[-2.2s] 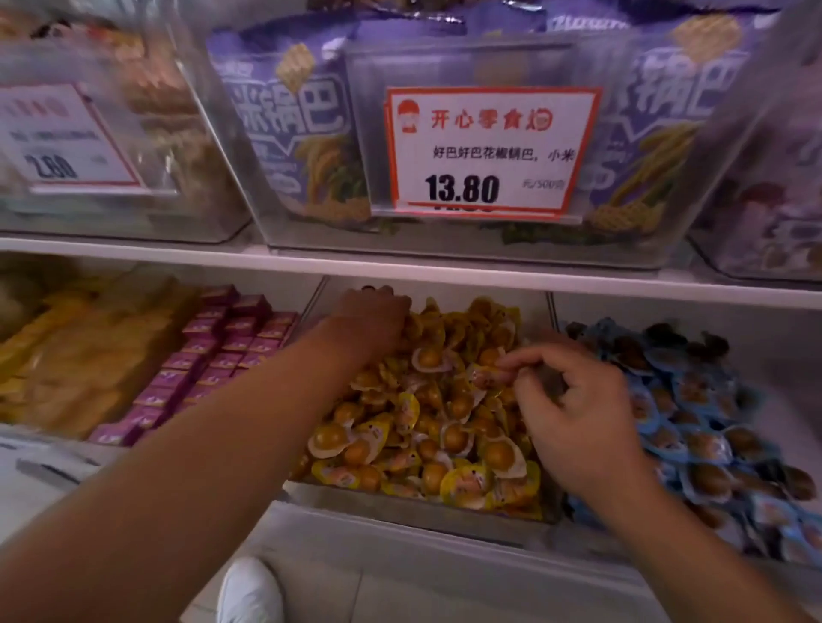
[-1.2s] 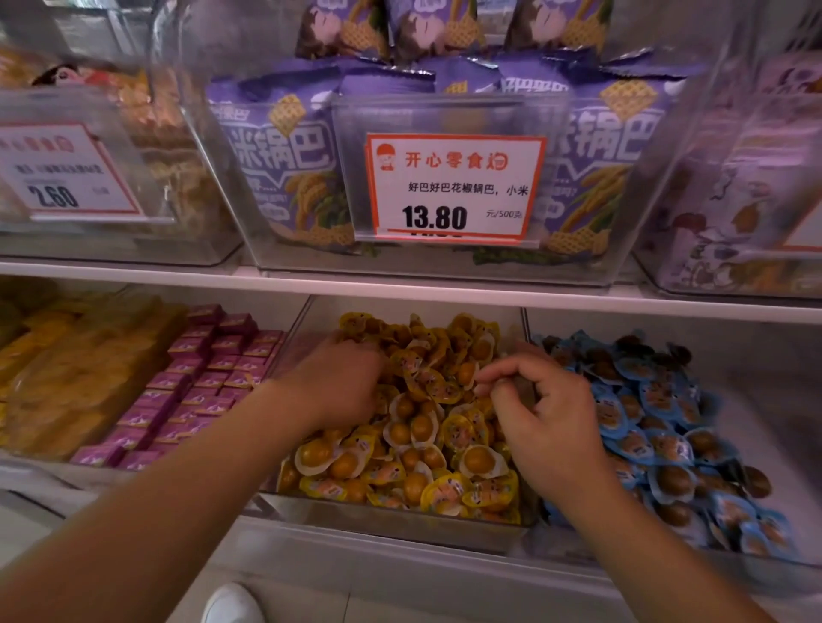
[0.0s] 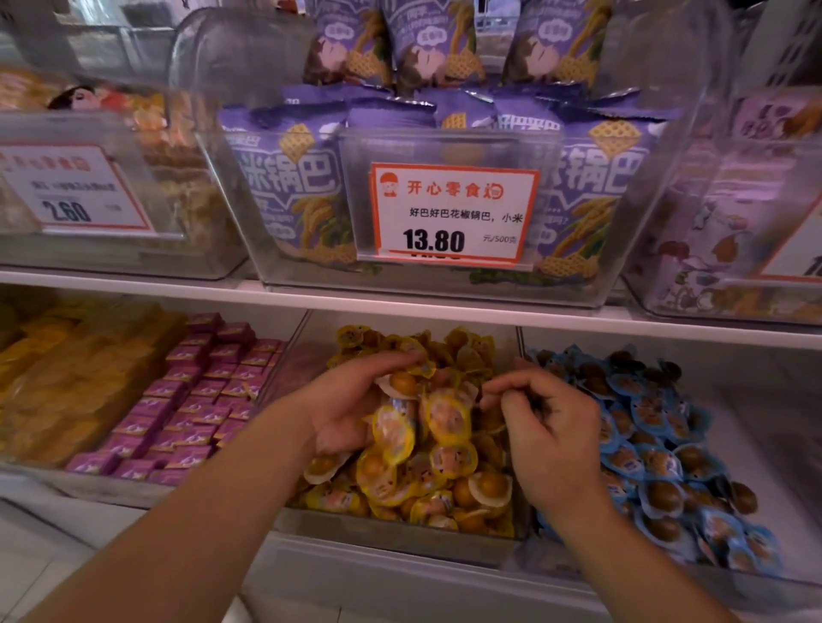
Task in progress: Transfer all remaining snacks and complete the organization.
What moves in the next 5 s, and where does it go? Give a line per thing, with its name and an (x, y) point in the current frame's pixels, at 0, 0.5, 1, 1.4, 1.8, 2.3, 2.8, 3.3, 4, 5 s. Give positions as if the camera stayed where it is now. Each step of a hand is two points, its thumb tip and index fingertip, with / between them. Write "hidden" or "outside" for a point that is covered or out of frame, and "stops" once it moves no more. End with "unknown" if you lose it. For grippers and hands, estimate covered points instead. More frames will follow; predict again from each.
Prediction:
pile of yellow-wrapped egg snacks: (411, 434) (411, 435) (414, 435) (421, 442) (421, 442) (408, 432) (399, 432) (396, 420) (405, 433) (401, 422)
blue-wrapped egg snack: hidden hidden hidden (429, 380) (458, 387) hidden hidden hidden hidden hidden
blue-wrapped egg snack: hidden hidden hidden (374, 386) (441, 379) hidden hidden hidden hidden hidden
left hand: (426, 360)/(444, 380) (383, 428)/(399, 384) (355, 436)/(378, 371) (366, 360)/(357, 341) (405, 358)/(413, 344) (481, 414)/(486, 385) (379, 409)/(369, 391) (495, 510)/(495, 436) (413, 419)/(431, 400) (476, 460)/(486, 410)
right hand: (509, 388)/(484, 391) (453, 401)/(435, 382) (412, 430)/(413, 402) (422, 382)/(398, 369) (433, 382)/(436, 368) (518, 387)/(514, 357) (513, 402)/(486, 378) (512, 402)/(483, 379) stops

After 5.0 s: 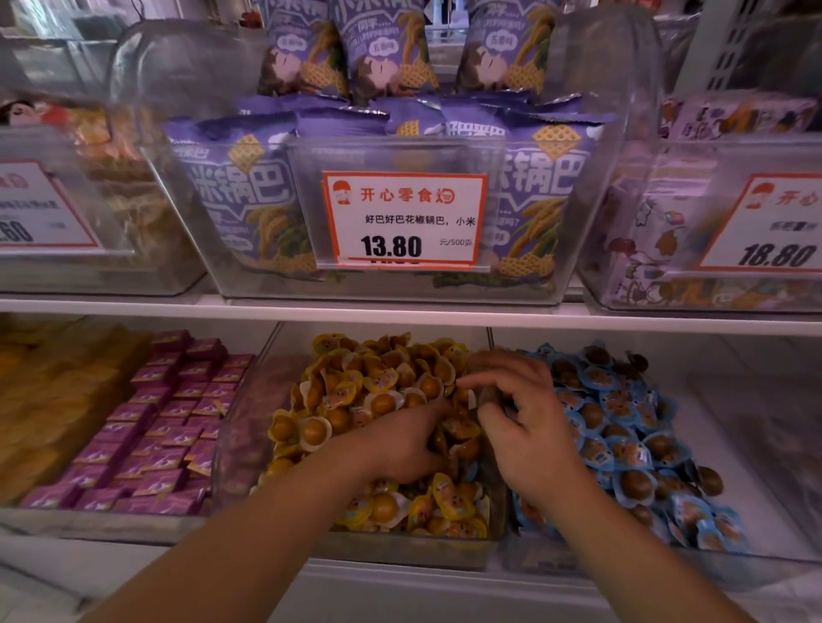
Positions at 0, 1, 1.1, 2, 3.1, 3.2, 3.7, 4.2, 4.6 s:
small bunch of blue-wrapped egg snacks: hidden (368, 424) (376, 414) (506, 371) hidden hidden hidden hidden hidden
small bunch of blue-wrapped egg snacks: hidden hidden hidden hidden (473, 493) (471, 485) (466, 466) (366, 398) (455, 400)
left hand: (455, 463)/(463, 413) (372, 390)/(385, 382) (360, 388)/(367, 376) (351, 396)/(344, 369) (479, 466)/(479, 442) (488, 506)/(492, 452) (473, 482)/(477, 472) (379, 377)/(379, 362) (455, 465)/(434, 369)
right hand: (480, 401)/(454, 387) (362, 390)/(360, 372) (390, 388)/(373, 385) (477, 361)/(472, 360) (501, 394)/(497, 385) (501, 392)/(495, 383) (501, 393)/(493, 384) (430, 398)/(423, 355) (431, 397)/(411, 380)

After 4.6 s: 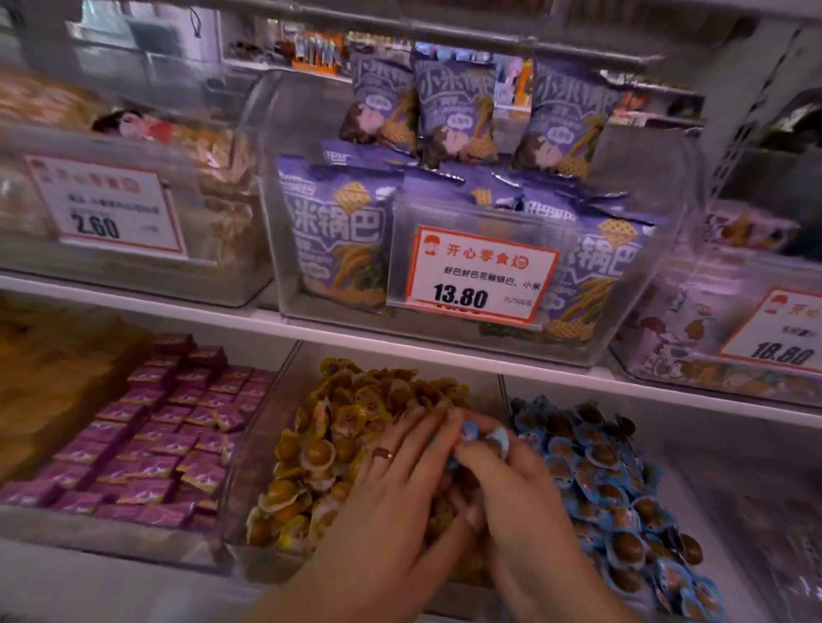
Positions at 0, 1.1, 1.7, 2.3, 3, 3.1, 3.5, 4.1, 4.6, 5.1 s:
pile of yellow-wrapped egg snacks: (349, 443) (390, 469) (382, 458) stops
small bunch of blue-wrapped egg snacks: hidden (408, 553) (409, 553) (422, 540) (408, 531) (404, 514) (359, 435) (333, 477) (336, 470) (343, 480)
blue-wrapped egg snack: hidden hidden hidden hidden hidden (393, 551) (393, 551) (378, 542) (366, 534) (380, 513)
left hand: (476, 507)/(461, 410) (402, 467)/(399, 419) (425, 568)/(460, 498) (424, 568)/(446, 535) (422, 563)/(431, 539) (421, 543)/(432, 518) (392, 412)/(381, 401) (336, 442)/(350, 401) (340, 435)/(352, 399) (338, 447)/(363, 396)
right hand: (452, 436)/(437, 417) (502, 426)/(474, 419) (484, 439)/(464, 440) (481, 449)/(462, 453) (476, 450)/(459, 453) (476, 448)/(459, 451) (453, 434)/(432, 425) (377, 536)/(363, 547) (349, 533)/(357, 537) (367, 497)/(370, 513)

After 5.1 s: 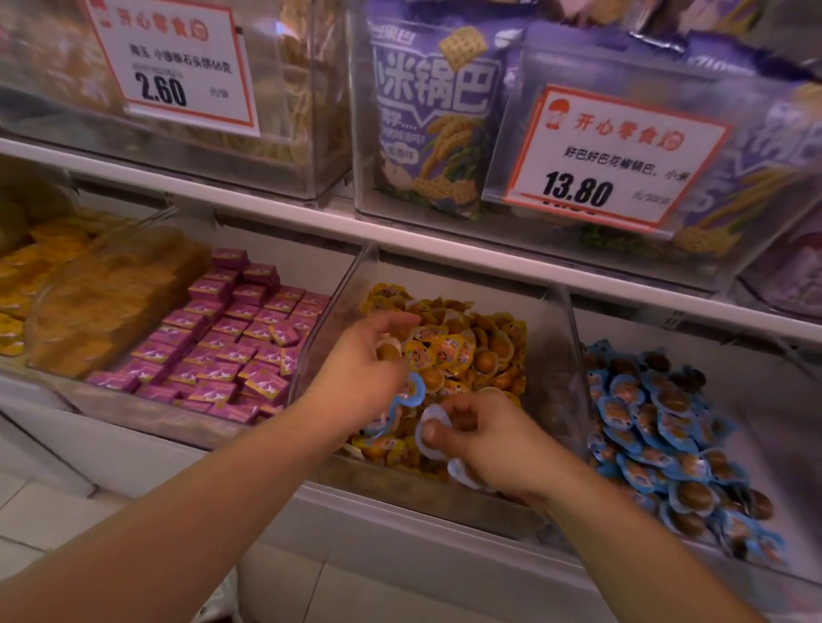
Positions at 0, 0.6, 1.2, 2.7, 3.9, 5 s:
small bunch of blue-wrapped egg snacks: (398, 399) (433, 444) (436, 387) (572, 378) hidden hidden
blue-wrapped egg snack: (437, 433) (501, 346) hidden hidden hidden hidden
left hand: (395, 367)/(423, 319) (494, 375)/(491, 376) (410, 338)/(436, 321) (498, 356)/(518, 388) (566, 500)/(523, 490) (303, 350)/(315, 328)
right hand: (424, 417)/(426, 432) (502, 338)/(491, 335) (464, 358)/(437, 368) (554, 382)/(555, 358) (600, 384)/(587, 378) (396, 398)/(358, 399)

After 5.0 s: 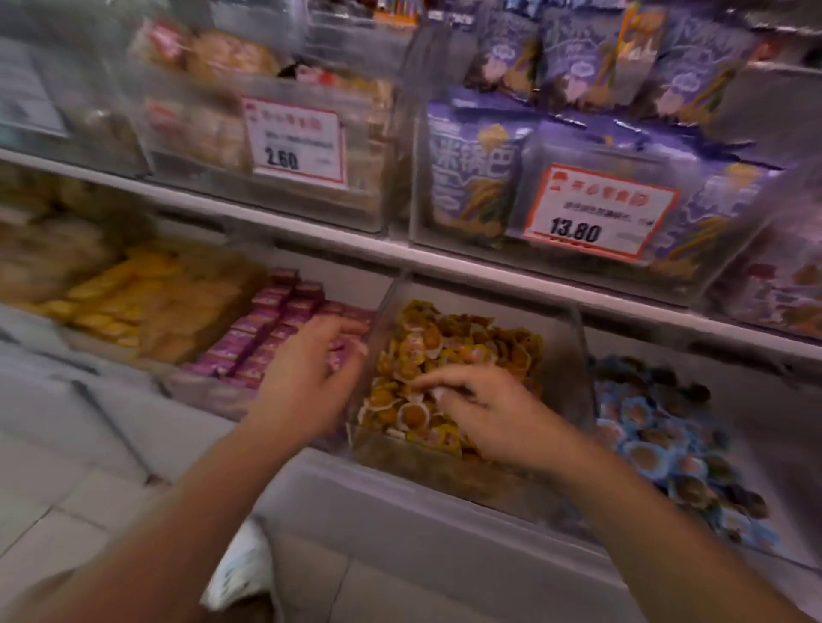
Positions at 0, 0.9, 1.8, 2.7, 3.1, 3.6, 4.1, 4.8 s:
pile of yellow-wrapped egg snacks: (447, 383) (431, 392) (426, 385) (410, 384) (370, 373) (370, 373) (391, 372) (391, 366)
small bunch of blue-wrapped egg snacks: hidden hidden hidden (410, 377) (408, 389) (453, 342) (349, 300) (328, 322)
left hand: (360, 348)/(368, 331) (367, 365)/(369, 319) (377, 354)/(379, 310) (375, 354)/(377, 307) (377, 356)/(380, 309) (433, 371)/(432, 304) (336, 274)/(345, 285) (317, 285)/(336, 301)
right hand: (433, 389)/(402, 389) (458, 415)/(492, 446) (424, 381)/(427, 354) (411, 424)/(402, 370) (401, 413)/(401, 406) (445, 361)/(442, 347) (426, 377)/(424, 364) (447, 428)/(440, 428)

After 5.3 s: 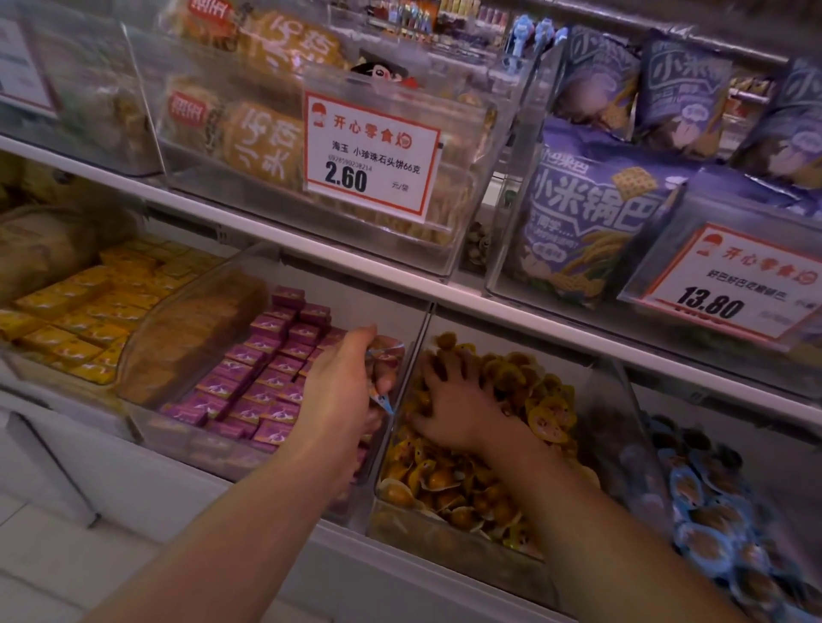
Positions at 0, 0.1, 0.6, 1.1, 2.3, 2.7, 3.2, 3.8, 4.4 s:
pile of yellow-wrapped egg snacks: (482, 443) (480, 448) (494, 454) (493, 434) (456, 419) (486, 402) (485, 433) (477, 415) (487, 415)
small bunch of blue-wrapped egg snacks: (383, 372) (380, 371) (380, 380) (385, 379) (403, 361) (401, 363) stops
left hand: (370, 327)/(396, 351) (367, 327)/(393, 351) (377, 327)/(406, 350) (375, 329)/(406, 351) (387, 322)/(408, 350) (387, 327)/(402, 358) (391, 328)/(401, 361) (385, 339)/(396, 365) (388, 337)/(411, 353)
right hand: (406, 417)/(421, 356) (413, 422)/(418, 368) (460, 429)/(451, 409) (418, 466)/(409, 437) (488, 356)/(445, 370) (531, 363)/(491, 394) (530, 417)/(522, 435) (506, 381)/(467, 388) (545, 374)/(501, 402)

